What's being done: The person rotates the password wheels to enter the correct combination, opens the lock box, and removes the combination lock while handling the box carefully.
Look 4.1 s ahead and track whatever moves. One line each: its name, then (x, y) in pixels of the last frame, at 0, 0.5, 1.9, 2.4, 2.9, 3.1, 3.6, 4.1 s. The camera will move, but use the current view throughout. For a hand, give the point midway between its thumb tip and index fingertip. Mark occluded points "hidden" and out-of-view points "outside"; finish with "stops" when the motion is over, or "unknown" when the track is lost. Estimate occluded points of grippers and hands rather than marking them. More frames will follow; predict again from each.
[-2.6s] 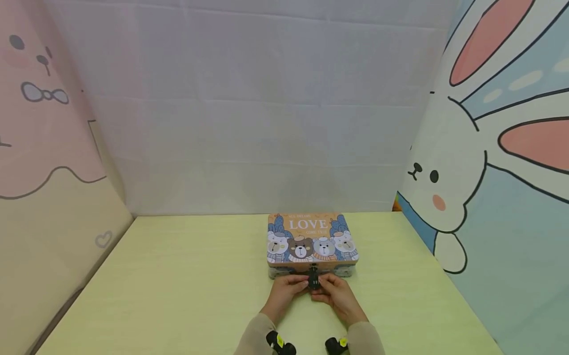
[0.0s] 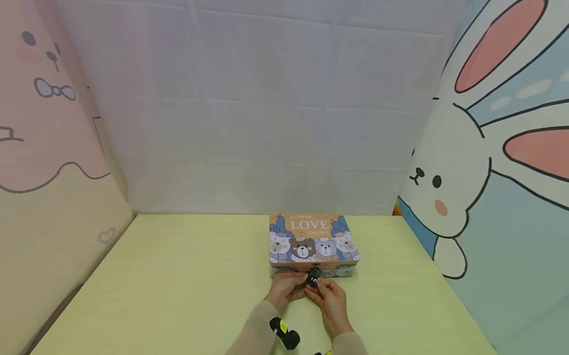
small black combination padlock: (313, 280) (313, 279) (311, 283) (312, 284) (310, 291) (310, 296) (310, 317) (308, 339)
left hand: (308, 276) (306, 276) (305, 281) (306, 281) (304, 287) (304, 291) (306, 311) (305, 331)
right hand: (315, 281) (314, 281) (313, 282) (315, 282) (312, 287) (311, 292) (312, 313) (310, 333)

